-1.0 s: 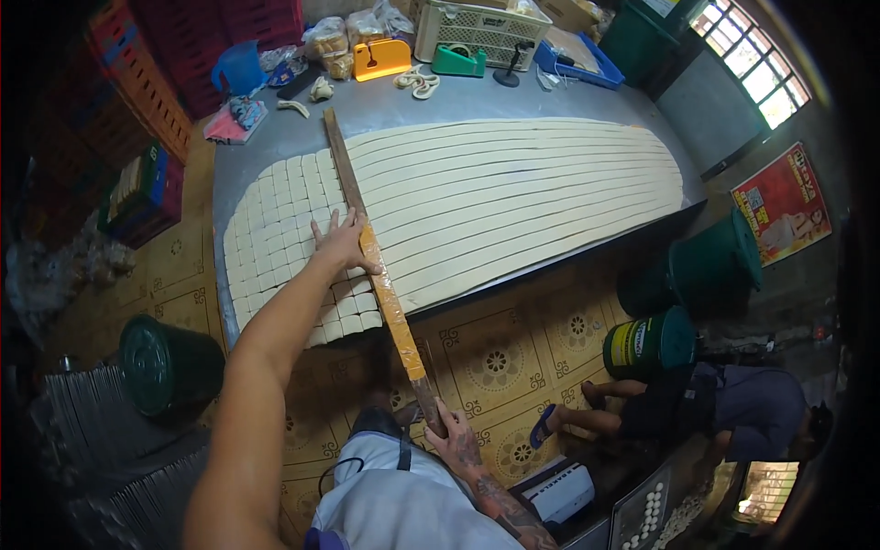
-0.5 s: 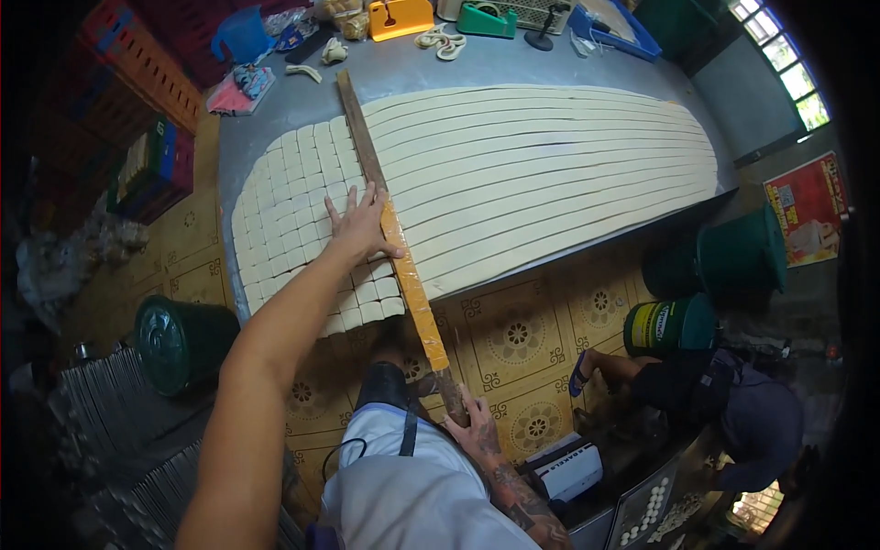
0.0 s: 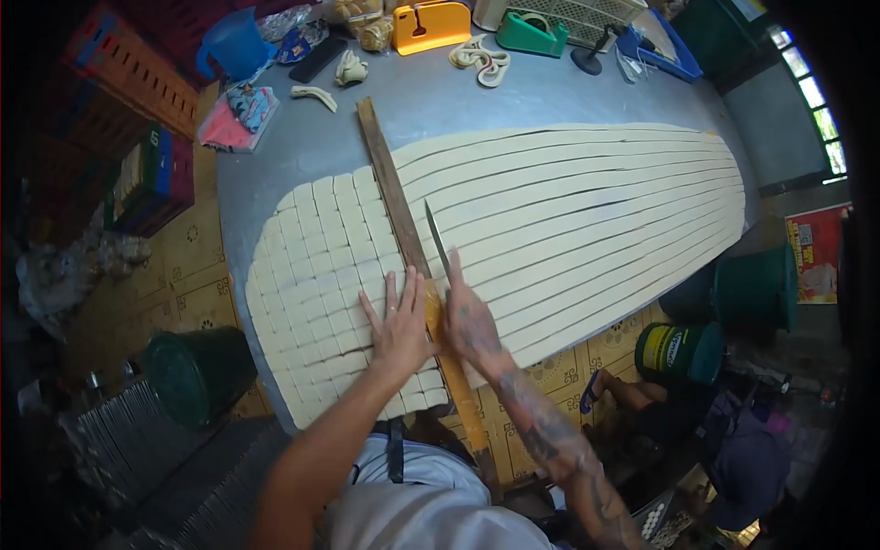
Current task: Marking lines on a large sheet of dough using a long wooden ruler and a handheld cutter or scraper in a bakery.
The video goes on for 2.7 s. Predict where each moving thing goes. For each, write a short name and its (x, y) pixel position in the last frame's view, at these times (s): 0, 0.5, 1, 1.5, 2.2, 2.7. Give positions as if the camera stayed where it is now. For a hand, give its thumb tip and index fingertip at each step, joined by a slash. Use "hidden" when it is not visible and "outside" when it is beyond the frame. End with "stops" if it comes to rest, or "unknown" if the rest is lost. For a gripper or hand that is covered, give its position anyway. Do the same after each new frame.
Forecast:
long wooden ruler with orange tape: (430, 300) (426, 301) (422, 304) (446, 346) (462, 350) (473, 366)
thin-bladed knife: (440, 247) (452, 315) (462, 373) (489, 436) (505, 420) (514, 429)
left hand: (445, 352)/(420, 277) (445, 355)/(421, 280) (422, 323)/(407, 250) (463, 357)/(468, 288) (452, 384)/(447, 344) (452, 378)/(450, 334)
right hand: (448, 302)/(460, 255) (385, 183)/(391, 162) (466, 412)/(472, 373) (482, 461)/(490, 437) (482, 467)/(498, 445) (491, 470)/(503, 451)

